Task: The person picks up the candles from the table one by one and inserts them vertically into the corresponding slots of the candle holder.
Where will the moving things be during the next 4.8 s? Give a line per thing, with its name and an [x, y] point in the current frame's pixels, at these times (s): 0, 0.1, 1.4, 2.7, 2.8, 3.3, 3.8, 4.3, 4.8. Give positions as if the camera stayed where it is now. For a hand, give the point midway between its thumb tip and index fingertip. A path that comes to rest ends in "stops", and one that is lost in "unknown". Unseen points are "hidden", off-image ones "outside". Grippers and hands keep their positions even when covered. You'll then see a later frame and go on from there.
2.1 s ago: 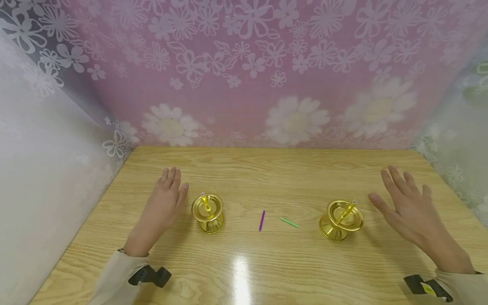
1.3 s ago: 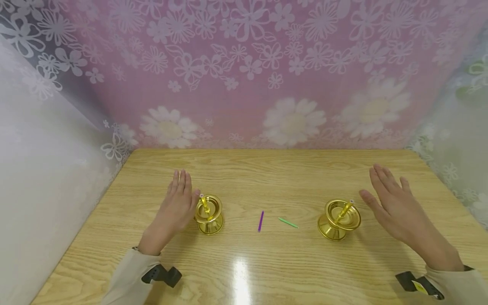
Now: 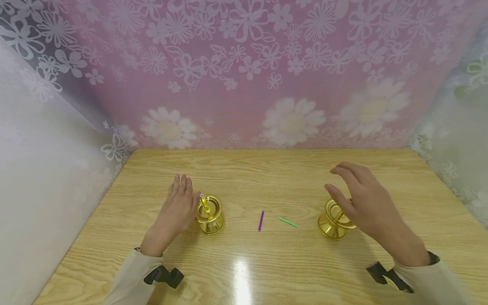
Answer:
purple candle: [262, 220] [262, 220] [262, 220] hidden hidden hidden hidden [253, 210] [251, 208]
right hand: [332, 179] [330, 180] [278, 209] [269, 222] [269, 222] [270, 219] [268, 218] [264, 213] [260, 212]

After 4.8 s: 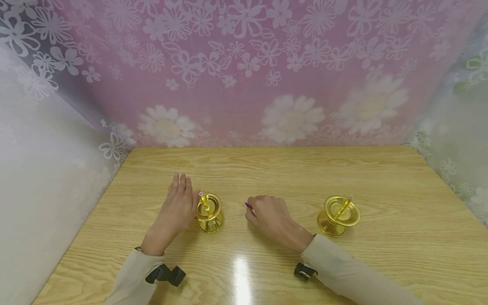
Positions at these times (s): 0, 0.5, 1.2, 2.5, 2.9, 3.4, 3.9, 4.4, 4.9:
purple candle: [250, 207] [247, 205] [244, 202] [224, 191] [218, 188] [206, 185] [202, 185] stops
right hand: [259, 210] [251, 206] [247, 201] [228, 190] [222, 187] [211, 182] [207, 182] [205, 183] [202, 184]

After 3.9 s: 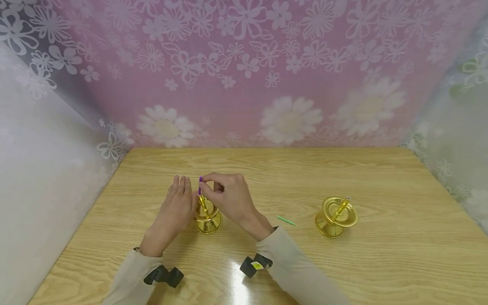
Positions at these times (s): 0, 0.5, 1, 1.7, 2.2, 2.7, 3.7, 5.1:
right hand: [206, 183] [204, 184] [201, 184] [202, 185] [202, 187] [202, 187] [203, 187] [253, 178]

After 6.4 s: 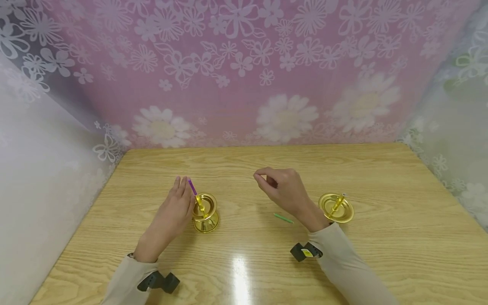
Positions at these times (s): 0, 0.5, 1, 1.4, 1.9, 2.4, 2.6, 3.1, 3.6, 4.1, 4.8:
left hand: [197, 188] [197, 192] [199, 202] [204, 219] [230, 216] [250, 218] [256, 218] [262, 217] [273, 212] [283, 213] [289, 217]
right hand: [260, 178] [260, 176] [265, 173] [269, 173] [278, 170] [290, 166] [293, 165] [310, 164] [334, 164] [335, 172] [334, 179]

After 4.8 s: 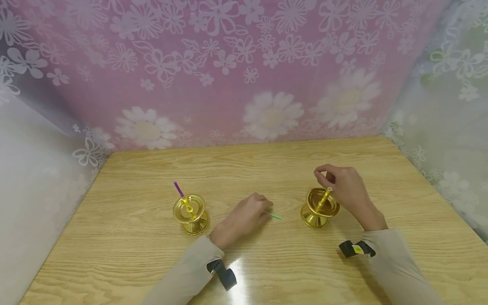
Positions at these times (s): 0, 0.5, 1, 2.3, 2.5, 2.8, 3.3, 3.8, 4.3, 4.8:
green candle: [272, 215] [272, 215] [276, 216] [279, 201] [285, 193] [303, 184] [311, 181] [317, 181] [320, 181] [323, 181]
left hand: [277, 213] [281, 216] [280, 217] [277, 203] [283, 194] [299, 185] [306, 182] [310, 181] [315, 180] [322, 180]
right hand: [319, 174] [319, 175] [319, 175] [320, 175] [319, 176] [319, 176] [324, 174] [325, 171] [327, 168] [330, 171]

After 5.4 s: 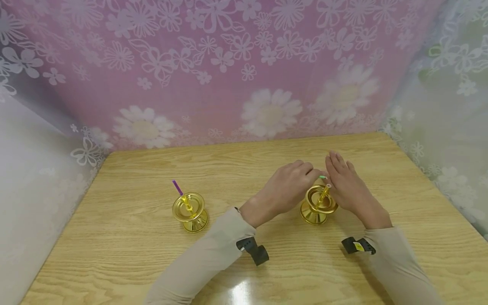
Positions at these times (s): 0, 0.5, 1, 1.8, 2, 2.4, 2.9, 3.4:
green candle: [322, 177] [322, 177] [324, 179] [325, 178] [325, 178] [331, 179] stops
left hand: [319, 176] [318, 178] [326, 179] [335, 180] [336, 181] [338, 184] [341, 183] [338, 187]
right hand: [330, 167] [329, 169] [331, 170] [331, 171] [332, 172] [325, 175] stops

